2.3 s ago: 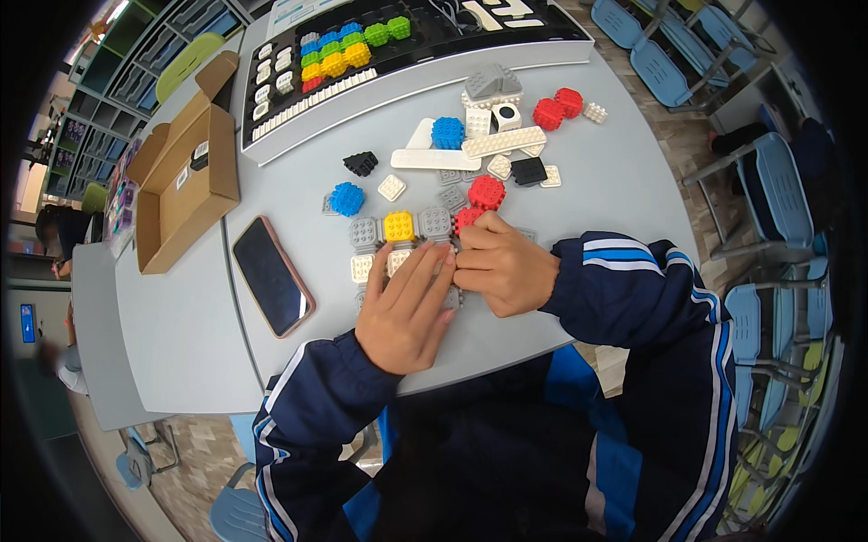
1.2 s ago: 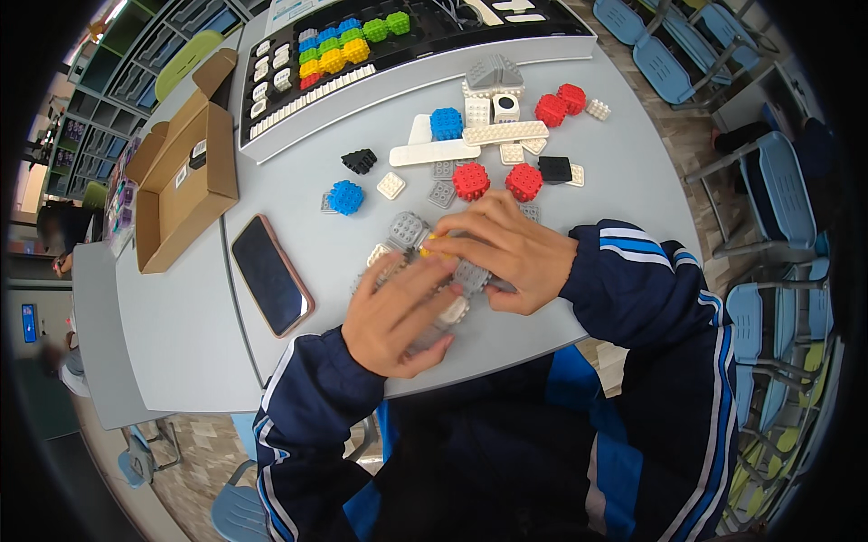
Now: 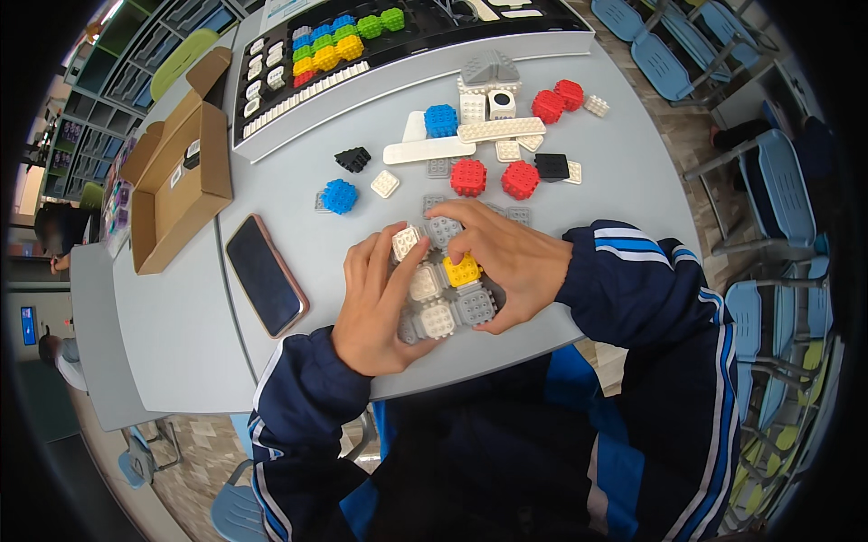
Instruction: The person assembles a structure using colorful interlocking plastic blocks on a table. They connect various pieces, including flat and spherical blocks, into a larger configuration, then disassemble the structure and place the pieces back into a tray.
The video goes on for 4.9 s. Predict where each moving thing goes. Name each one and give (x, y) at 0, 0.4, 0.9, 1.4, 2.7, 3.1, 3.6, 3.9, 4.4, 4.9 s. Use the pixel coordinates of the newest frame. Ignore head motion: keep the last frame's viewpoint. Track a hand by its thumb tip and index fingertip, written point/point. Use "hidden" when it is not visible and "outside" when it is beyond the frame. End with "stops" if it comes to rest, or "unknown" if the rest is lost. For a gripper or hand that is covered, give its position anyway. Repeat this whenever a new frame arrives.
yellow studded block: (462, 270) (465, 272) (471, 248) (443, 303) (447, 335) (444, 338) (384, 293) (379, 282) (390, 297) (396, 308)
gray-yellow-gray block strip: hidden hidden (393, 228) (386, 244) (425, 259) (426, 263) (452, 254) (454, 261) (461, 276) (466, 289)
gray studded block: (475, 306) (477, 309) (464, 288) (414, 325) (409, 343) (406, 344) (366, 261) (374, 249) (377, 261) (383, 269)
gray studded block: (442, 232) (444, 234) (479, 201) hidden (485, 323) (484, 328) (406, 324) (389, 316) (399, 333) (400, 342)
white studded block: (437, 320) (437, 321) (423, 277) (390, 298) (403, 309) (402, 312) (396, 241) (402, 235) (411, 249) (417, 260)
white studded block: (423, 282) (424, 283) (429, 238) (413, 272) (435, 301) (435, 305) (417, 275) (414, 272) (423, 289) (428, 301)
white studded block: (407, 243) (409, 245) (437, 194) (439, 241) (474, 294) (473, 299) (437, 309) (426, 309) (434, 325) (437, 337)
left hand: (432, 334)/(427, 239) (431, 331)/(426, 238) (443, 330)/(365, 209) (432, 333)/(363, 213) (429, 354)/(412, 244) (425, 357)/(413, 246) (364, 300)/(353, 223) (418, 350)/(369, 218) (423, 344)/(388, 233) (414, 354)/(403, 247)
right hand: (480, 318)/(456, 256) (479, 319)/(451, 254) (461, 321)/(452, 220) (474, 328)/(435, 286) (488, 337)/(452, 277) (488, 352)/(449, 282) (482, 346)/(465, 269) (474, 339)/(439, 235) (472, 329)/(433, 247) (487, 344)/(447, 277)

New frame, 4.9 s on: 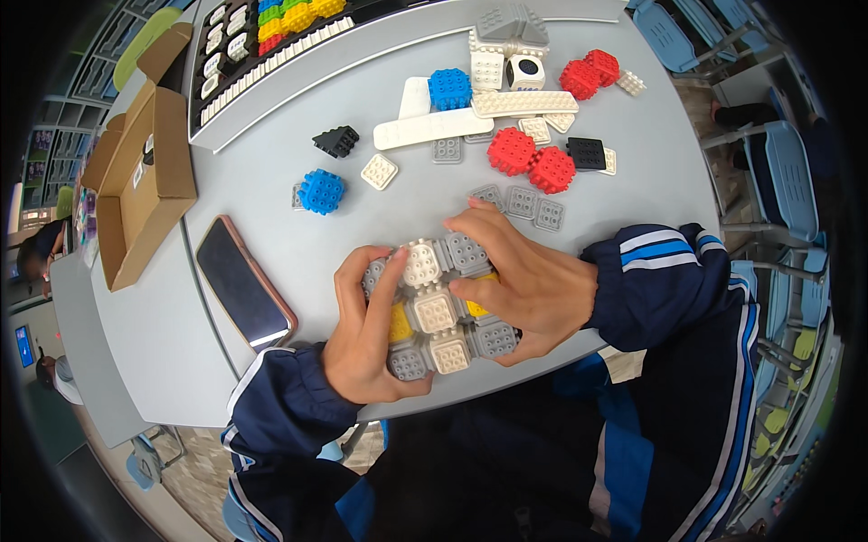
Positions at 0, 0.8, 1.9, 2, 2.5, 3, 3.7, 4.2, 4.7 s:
yellow studded block: (399, 322) (372, 328) (416, 345) (421, 341) (422, 338) (422, 336) (408, 330) (418, 331) (421, 336)
gray-yellow-gray block strip: (480, 297) (500, 308) hidden hidden hidden hidden hidden hidden hidden
gray studded block: (380, 276) (371, 285) (390, 299) (392, 301) (398, 297) (397, 295) (396, 285) (391, 290) (394, 296)
gray studded block: (407, 362) (371, 368) (430, 383) (436, 379) (433, 376) (431, 375) (420, 368) (436, 369) (435, 375)
white studded block: (420, 263) (417, 284) (434, 287) (437, 282) (437, 281) (437, 280) (430, 272) (428, 271) hidden
white studded block: (435, 312) (414, 331) (454, 332) (457, 327) (457, 325) (455, 324) (447, 317) (453, 313) (457, 320)
white studded block: (449, 354) (413, 373) (472, 370) (476, 363) (476, 360) (475, 361) (489, 337) (490, 333) hidden
left hand: (421, 367)/(404, 253) (388, 379)/(406, 265) (458, 385)/(391, 267) (457, 380)/(396, 266) (448, 373)/(415, 265) (444, 373)/(419, 264) (441, 372)/(396, 250) (462, 373)/(392, 256) (455, 374)/(406, 265)
right hand: (501, 351)/(460, 288) (527, 353)/(479, 311) (475, 392)/(421, 286) (466, 393)/(423, 279) (487, 375)/(430, 279) (481, 363)/(437, 280) (515, 344)/(433, 270) (479, 328)/(418, 262) (466, 324)/(427, 273)

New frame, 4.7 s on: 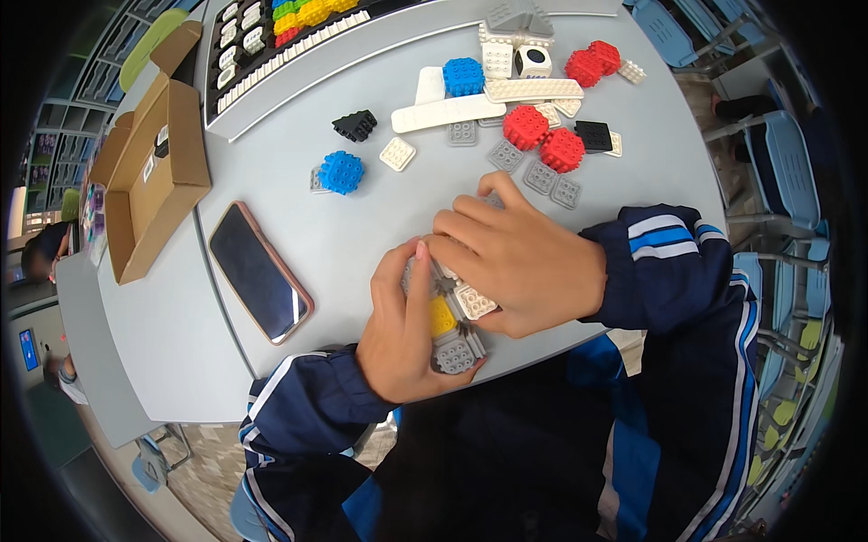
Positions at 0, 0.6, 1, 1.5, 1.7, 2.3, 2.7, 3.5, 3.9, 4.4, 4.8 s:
yellow studded block: (439, 316) (438, 319) (435, 317) (434, 313) (419, 295) (385, 339) (406, 308) (390, 314) (394, 284) (446, 324) (443, 330)
gray studded block: (412, 276) (414, 277) (413, 276) (408, 274) (395, 256) (334, 309) (366, 253) (343, 250) (357, 233) (417, 268) (423, 269)
gray studded block: (454, 355) (448, 357) (445, 356) (447, 352) (443, 331) (431, 365) (449, 336) (428, 348) (422, 320) (459, 340) (455, 356)
white studded block: hidden hidden hidden hidden (421, 241) (373, 261) (440, 223) (386, 250) (407, 219) (490, 267) (499, 267)
white studded block: (475, 299) (472, 303) (472, 302) (468, 295) (453, 269) (431, 302) (473, 267) (497, 277) hidden hidden hidden
left hand: (472, 357)/(426, 242) (461, 358)/(433, 244) (456, 358)/(432, 245) (459, 354)/(421, 241) (458, 335)/(396, 223) (459, 340)/(333, 311) (401, 394)/(272, 201) (308, 274)/(371, 219) (336, 239)/(383, 212) (430, 289)/(428, 237) (428, 284)/(441, 247)
right hand: (483, 304)/(445, 251) (489, 305)/(447, 259) (490, 304)/(442, 257) (483, 292)/(447, 255) (479, 280)/(425, 232) (437, 361)/(393, 233) (442, 323)/(431, 232) (461, 324)/(475, 246) (455, 233)/(442, 192) (449, 318)/(460, 261) (462, 312)/(481, 271)

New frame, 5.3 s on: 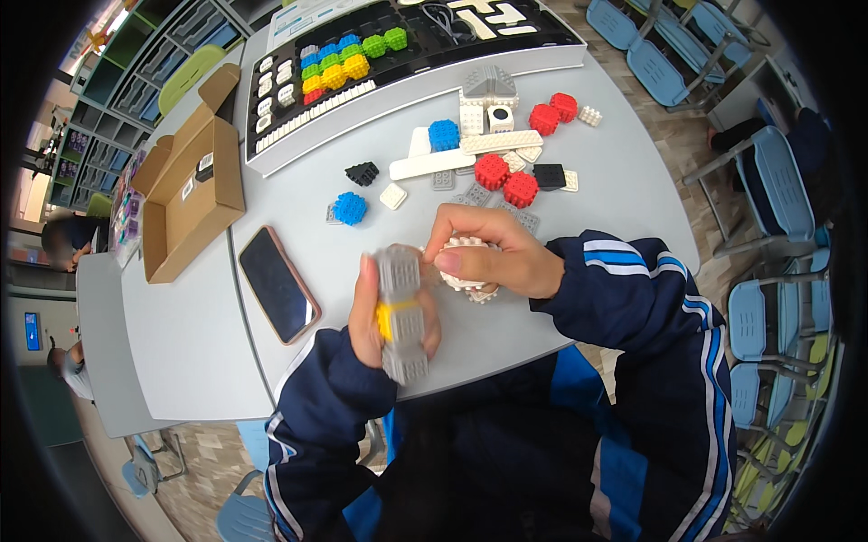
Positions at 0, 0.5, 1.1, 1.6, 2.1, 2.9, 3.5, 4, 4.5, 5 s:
yellow studded block: (389, 321) (410, 326) (431, 334) (442, 337) (415, 339) (421, 332) (438, 312) (444, 327) (441, 320) (448, 334)
gray studded block: (397, 272) (414, 282) (405, 299) (415, 296) (400, 295) (425, 293) (453, 273) (463, 297) stops
gray studded block: (403, 362) (418, 363) (446, 342) (458, 350) (439, 367) (429, 360) (431, 350) (435, 364) (434, 357) (440, 367)
white studded block: (465, 263) (431, 257) (418, 267) stops
gray square connector plate: (406, 271) (427, 286) (430, 299) (438, 285) (446, 270) (394, 246) stops
left hand: (349, 259)/(425, 278) (370, 262)/(439, 275) (409, 325)/(407, 272) (414, 320)/(418, 274) (363, 301)/(424, 277) (390, 280)/(447, 284) (445, 316)/(462, 287) (455, 338)/(473, 305) (458, 327)/(470, 300) (460, 332)/(469, 317)
right hand: (439, 272)/(438, 266) (446, 270)/(423, 246) (437, 308)/(436, 270) (424, 309)/(437, 280) (450, 265)/(437, 263) (440, 335)/(413, 269) (441, 274)/(442, 265) (448, 282)/(454, 286) (445, 292)/(450, 279) (440, 306)/(448, 292)

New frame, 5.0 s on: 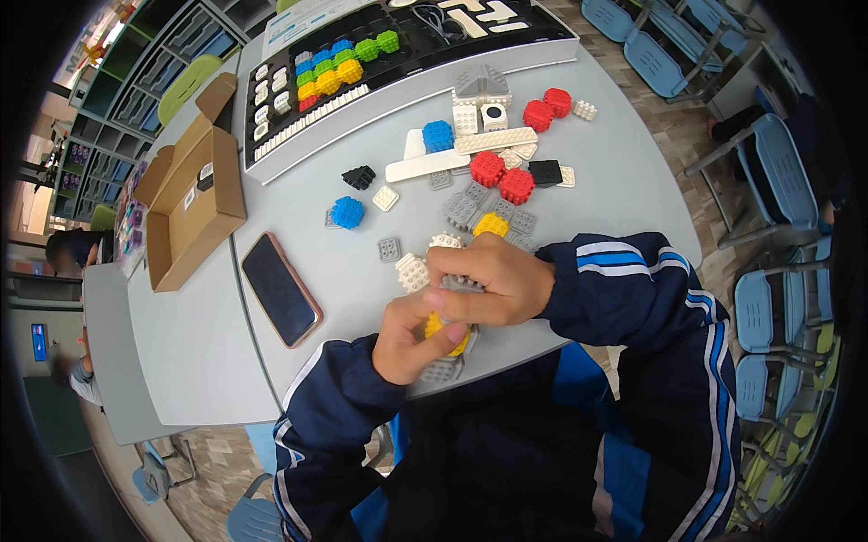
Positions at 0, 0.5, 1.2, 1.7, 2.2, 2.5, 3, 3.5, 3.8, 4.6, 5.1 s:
yellow studded block: (446, 335) (450, 341) (440, 345) (422, 287) (427, 288) (431, 277) (431, 276) (441, 299) (440, 299) (449, 305) (423, 267)
gray studded block: (460, 291) (459, 295) (499, 206) (448, 180) (447, 182) (447, 187) (441, 197) (433, 200) stops
gray studded block: (439, 367) (442, 375) (436, 379) (430, 336) (425, 337) (428, 324) (418, 320) (415, 325) (410, 325) (415, 330) (404, 303)
gray square connector plate: hidden hidden (448, 325) (424, 262) (432, 265) (441, 257) (446, 257) hidden hidden (491, 198) (482, 192)
left hand: (458, 332)/(468, 316) (458, 337)/(472, 315) (450, 346)/(472, 322) (432, 312)/(456, 257) (436, 316)/(443, 261) (439, 302)/(444, 252) (433, 301)/(444, 247) (451, 320)/(418, 275) (442, 319)/(424, 276) (444, 330)/(425, 288) (428, 289)/(404, 250)
right hand: (436, 307)/(445, 293) (434, 306)/(447, 297) (481, 187)/(475, 199) (447, 199)/(445, 161) (447, 203)/(444, 160) (446, 204)/(444, 168) (443, 207)/(442, 179) (431, 288)/(466, 280) (432, 276)/(453, 284) (467, 178)/(484, 221) (453, 204)/(454, 175)

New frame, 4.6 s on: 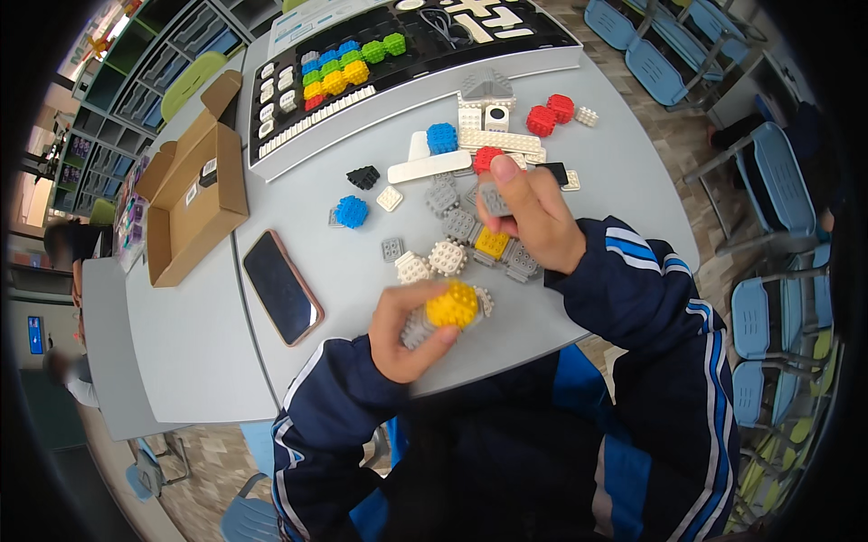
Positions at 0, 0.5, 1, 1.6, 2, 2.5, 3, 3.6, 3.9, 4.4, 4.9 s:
yellow studded block: (452, 305) (427, 266) (436, 280) (447, 308) (450, 308) (450, 309) (481, 207) (463, 204) (455, 192) stops
gray studded block: (418, 329) (407, 302) (411, 311) (415, 336) (416, 335) (417, 335) (418, 328) (408, 307) (423, 310) (427, 299) (428, 293)
gray square connector plate: (496, 199) (488, 193) (479, 186) (479, 186) (479, 186) (479, 186) hidden hidden hidden hidden hidden
left hand: (446, 329)/(428, 288) (431, 289)/(407, 249) (436, 299)/(411, 264) (443, 332)/(413, 302) (441, 334)/(412, 304) (442, 334)/(414, 304) (429, 337)/(403, 281) (375, 312)/(366, 247) (420, 347)/(372, 263) (440, 315)/(421, 270) (441, 310)/(421, 260)
right hand: (474, 178)/(488, 222) (456, 206)/(458, 176) (438, 300)/(430, 262) (431, 307)/(440, 301) (433, 305)/(440, 294) (435, 299)/(442, 294) (495, 178)/(470, 186) (451, 220)/(451, 199) (431, 320)/(447, 293) (436, 293)/(454, 279) (438, 288)/(453, 277)

